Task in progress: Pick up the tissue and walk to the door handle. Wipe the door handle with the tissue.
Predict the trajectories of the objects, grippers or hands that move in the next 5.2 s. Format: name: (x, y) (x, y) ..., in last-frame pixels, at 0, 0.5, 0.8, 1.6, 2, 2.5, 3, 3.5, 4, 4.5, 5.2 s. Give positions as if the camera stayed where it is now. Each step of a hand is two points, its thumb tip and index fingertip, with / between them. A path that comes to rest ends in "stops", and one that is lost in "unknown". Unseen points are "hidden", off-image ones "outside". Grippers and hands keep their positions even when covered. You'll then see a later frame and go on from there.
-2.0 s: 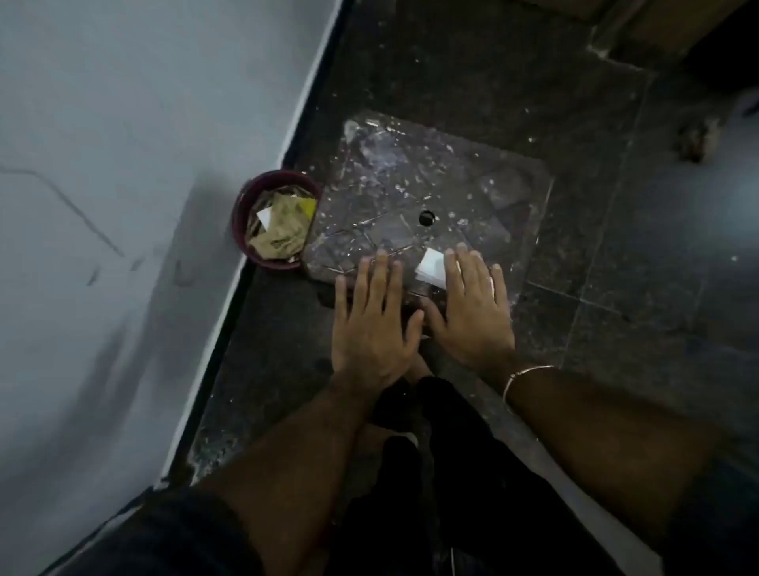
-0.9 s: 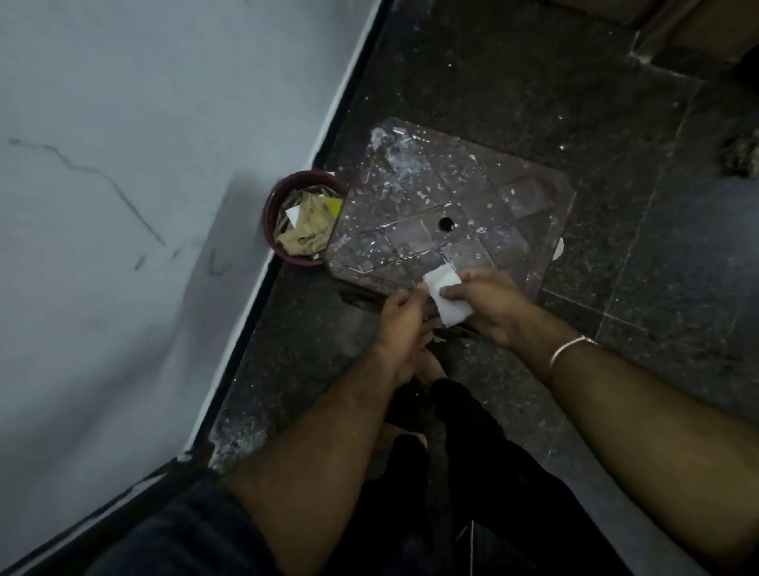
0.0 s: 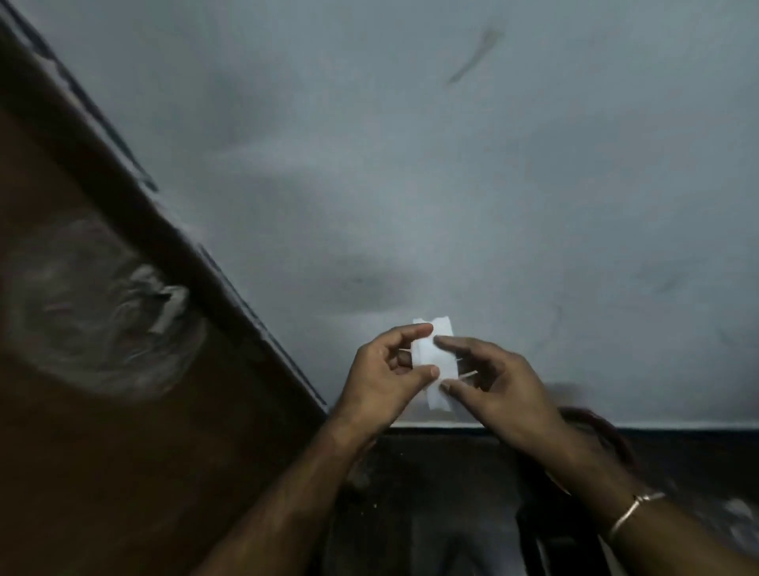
white tissue: (435, 360) (212, 318) (163, 342) (189, 314) (149, 318) (149, 329) (152, 322) (162, 322) (170, 316) (170, 333) (183, 307)
left hand: (437, 373)/(433, 330) (207, 319)/(206, 312) (153, 330)/(148, 326) (156, 332)/(151, 330) (159, 327)/(163, 318) (157, 325)/(159, 316) (159, 333)/(155, 319) (149, 332)/(152, 323) (153, 320)/(158, 319) stops
right hand: (445, 383)/(435, 334) (208, 331)/(199, 314) (167, 323)/(164, 311) (190, 307)/(187, 307) (154, 321)/(151, 319) (172, 335)/(146, 330) (167, 324)/(152, 320) (171, 332)/(167, 327) (173, 317)/(161, 316) (165, 333)/(154, 332) (184, 306)/(175, 301)

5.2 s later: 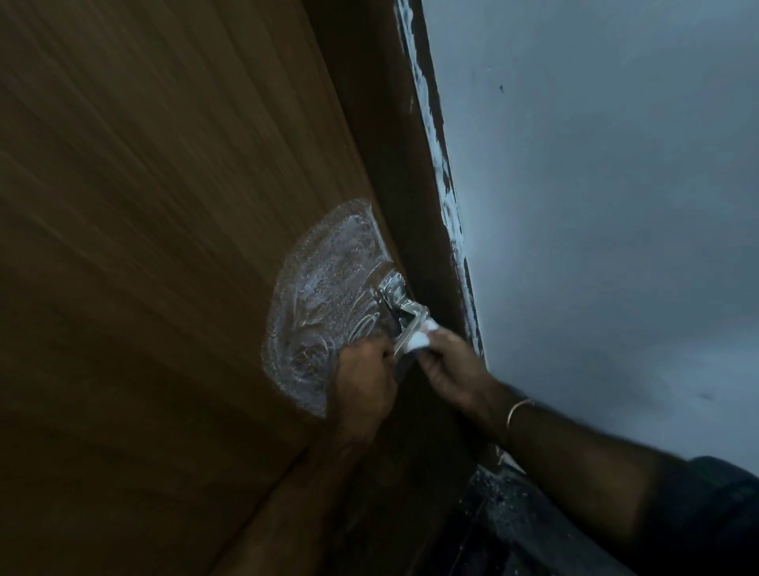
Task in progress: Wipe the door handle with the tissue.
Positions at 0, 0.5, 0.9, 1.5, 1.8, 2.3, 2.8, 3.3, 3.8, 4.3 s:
white tissue: (419, 336) (424, 328) (424, 324) (415, 330) (395, 344) (412, 324) (409, 312) (409, 307) (404, 311) (416, 333)
left hand: (389, 352)/(398, 352) (398, 351)/(396, 346) (397, 356)/(399, 349) (397, 358)/(401, 354) (406, 355)/(404, 351) (390, 362)/(396, 355) stops
right hand: (419, 333)/(412, 325) (428, 324)/(425, 317) (429, 322)/(432, 309) (423, 334)/(414, 328) (408, 357)/(393, 345) (429, 338)/(411, 321) (426, 330)/(406, 309) (423, 321)/(403, 304) (422, 327)/(400, 313) (420, 343)/(413, 326)

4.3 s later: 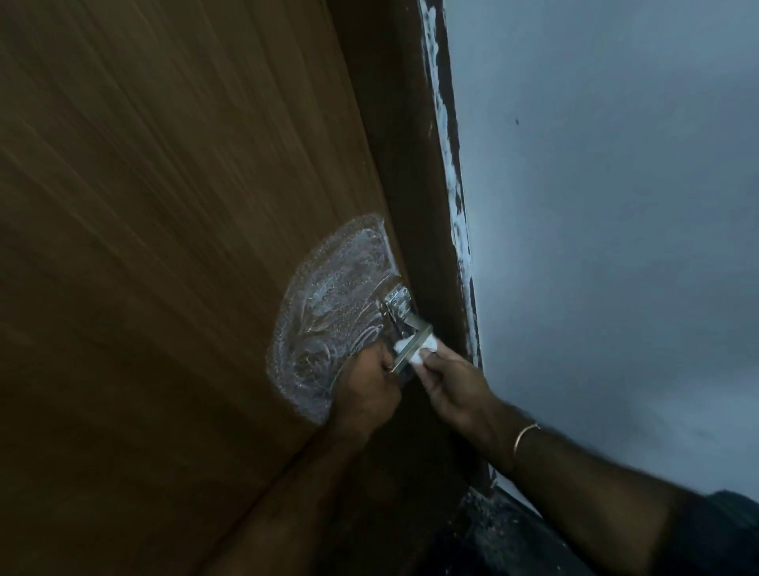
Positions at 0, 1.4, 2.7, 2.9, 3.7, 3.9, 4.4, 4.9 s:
white tissue: (417, 348) (399, 344) (416, 348) (418, 349) (413, 300) (402, 283) (387, 294) (400, 307)
right hand: (421, 358)/(415, 341) (405, 345)/(406, 337) (410, 339)/(409, 329) (411, 336)/(412, 325) (426, 297)/(408, 285) (416, 299)/(400, 281) (396, 308)/(383, 301) (411, 310)/(402, 313)

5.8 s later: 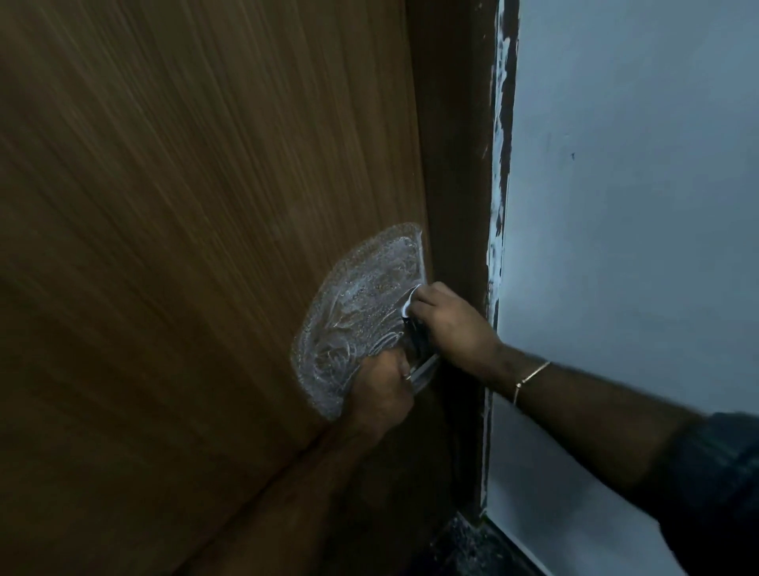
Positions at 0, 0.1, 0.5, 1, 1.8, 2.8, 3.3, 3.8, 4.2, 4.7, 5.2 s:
white tissue: (408, 305) (410, 295) (410, 313) (424, 292) (424, 319) (430, 312) (428, 325) (423, 295) (415, 321) (413, 350) (436, 365)
left hand: (399, 373)/(408, 375) (400, 369)/(408, 372) (414, 369)/(411, 369) (413, 372)/(410, 374) (416, 376)/(414, 376) (407, 379)/(409, 381) (404, 384)/(414, 384) (409, 391)/(418, 361) (425, 420)/(426, 362) (403, 388)/(410, 390) (428, 386)/(431, 365)
right hand: (421, 324)/(407, 313) (420, 331)/(406, 316) (421, 352)/(414, 342) (435, 308)/(419, 296) (429, 322)/(422, 311) (437, 315)/(433, 304) (429, 314)/(426, 314) (420, 330)/(410, 318) (422, 355)/(413, 341) (421, 376)/(413, 367) (431, 365)/(437, 346)

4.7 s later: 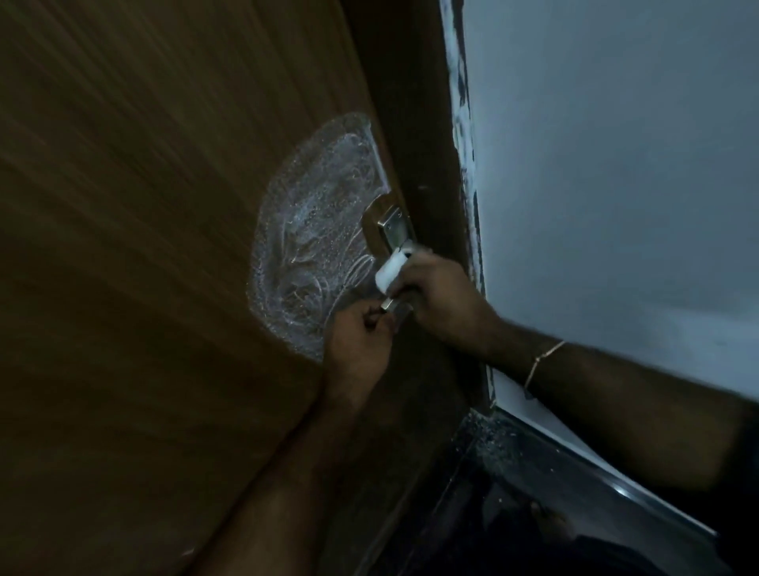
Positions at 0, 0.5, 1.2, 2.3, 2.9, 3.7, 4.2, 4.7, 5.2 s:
white tissue: (391, 270) (420, 281) (427, 265) (440, 277) (396, 263) (427, 251) (411, 248) (406, 263) (420, 276)
left hand: (389, 312)/(396, 313) (415, 304)/(414, 281) (409, 290)/(410, 288) (412, 329)/(398, 282) (389, 340)/(396, 288) (392, 331)/(398, 280) (393, 329)/(397, 281) (394, 324)/(400, 276) (392, 308)/(402, 295)
right hand: (405, 295)/(395, 288) (414, 281)/(417, 260) (434, 269)/(426, 258) (411, 309)/(422, 277) (409, 276)/(403, 261) (441, 247)/(442, 249) (418, 263)/(409, 256) (408, 265)/(410, 259) (414, 293)/(408, 280)

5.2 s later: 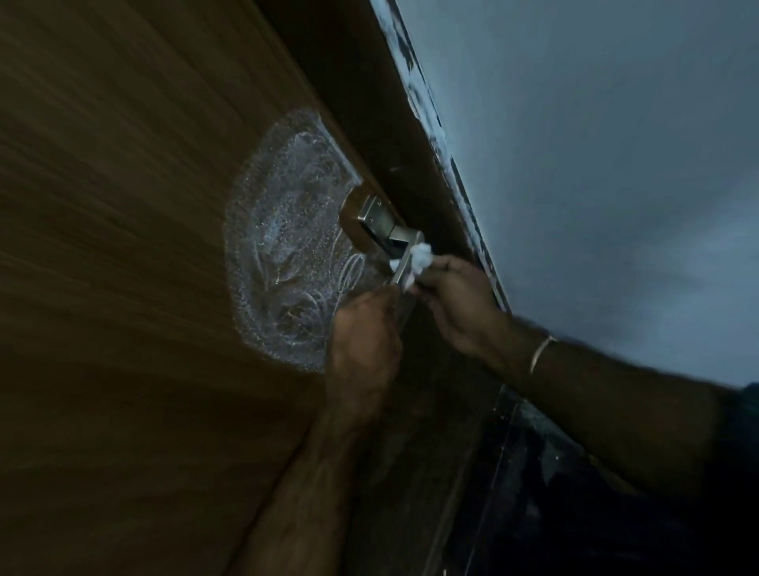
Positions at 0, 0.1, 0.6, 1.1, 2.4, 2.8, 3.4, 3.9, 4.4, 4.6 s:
white tissue: (415, 261) (404, 286) (409, 242) (399, 242) (410, 306) (409, 309) (429, 292) (425, 308) (391, 291) (419, 241)
left hand: (393, 303)/(401, 287) (392, 303)/(398, 285) (384, 303)/(394, 280) (386, 304)/(389, 273) (389, 298)/(380, 281) (385, 289)/(379, 274) (415, 302)/(394, 263) (414, 300)/(410, 298) (400, 288)/(409, 279) (403, 295)/(417, 277)
right hand: (414, 281)/(405, 268) (404, 303)/(399, 293) (423, 232)/(412, 234) (400, 233)/(409, 236) (448, 259)/(432, 250) (443, 253)/(416, 294) (427, 274)/(407, 273) (428, 310)/(420, 296) (393, 289)/(388, 292) (427, 251)/(415, 243)

